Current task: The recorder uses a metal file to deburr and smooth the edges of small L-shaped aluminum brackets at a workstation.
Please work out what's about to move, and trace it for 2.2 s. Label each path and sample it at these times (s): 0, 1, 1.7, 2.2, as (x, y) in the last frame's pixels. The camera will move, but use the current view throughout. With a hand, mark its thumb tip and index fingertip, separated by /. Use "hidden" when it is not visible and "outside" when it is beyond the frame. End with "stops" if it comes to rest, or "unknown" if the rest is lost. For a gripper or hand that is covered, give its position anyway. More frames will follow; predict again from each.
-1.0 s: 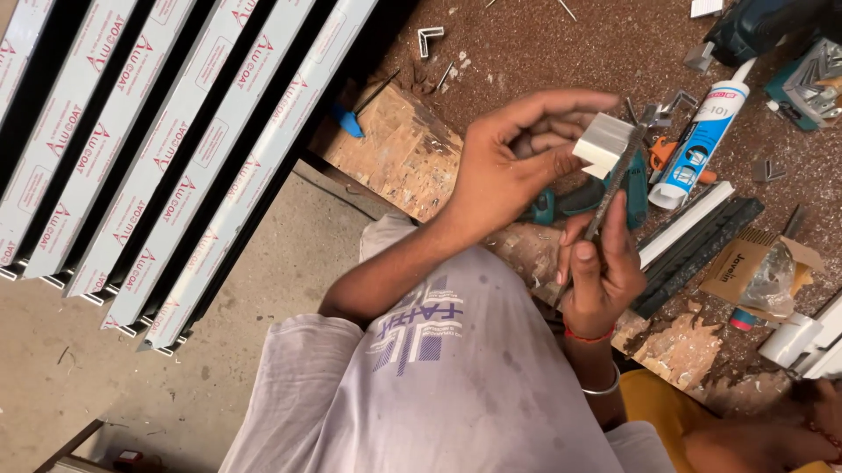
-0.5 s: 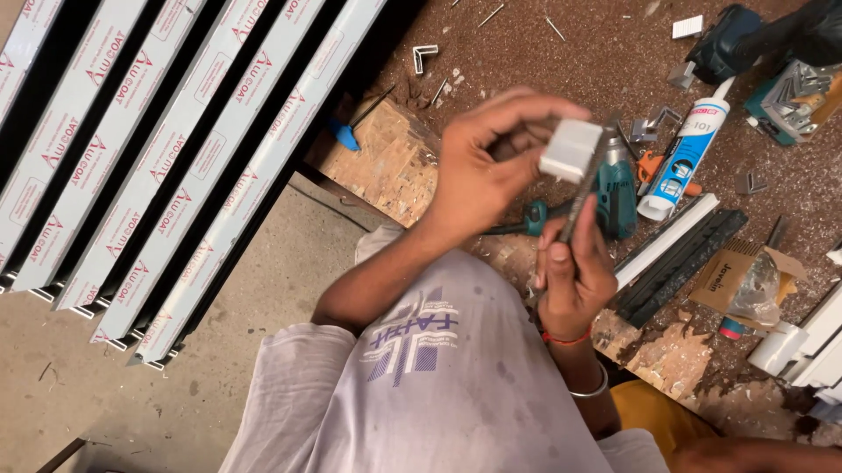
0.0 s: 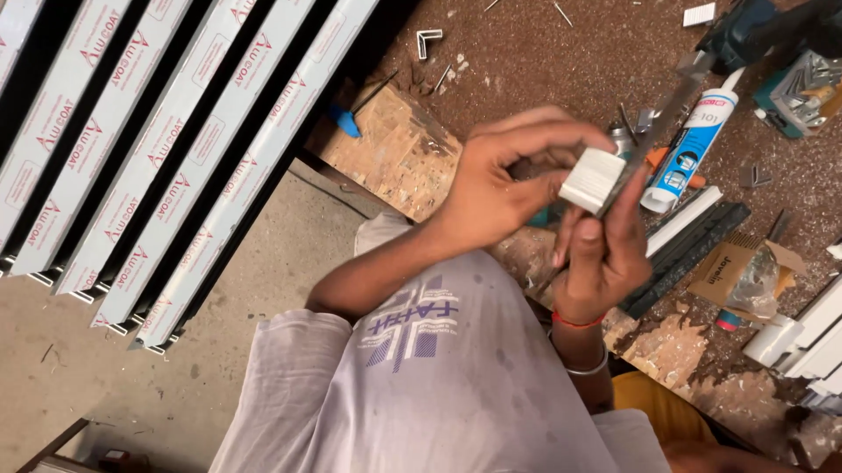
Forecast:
L-shaped aluminum bracket: (592, 180) (541, 128) (491, 133) (537, 171)
flat metal file: (645, 147) (561, 169) (525, 183) (557, 169)
left hand: (578, 178)/(604, 140) (546, 133)/(555, 94) (518, 150)/(525, 111) (499, 186)/(579, 109)
right hand: (582, 226)/(622, 173) (544, 232)/(566, 186) (525, 250)/(540, 204) (544, 247)/(560, 197)

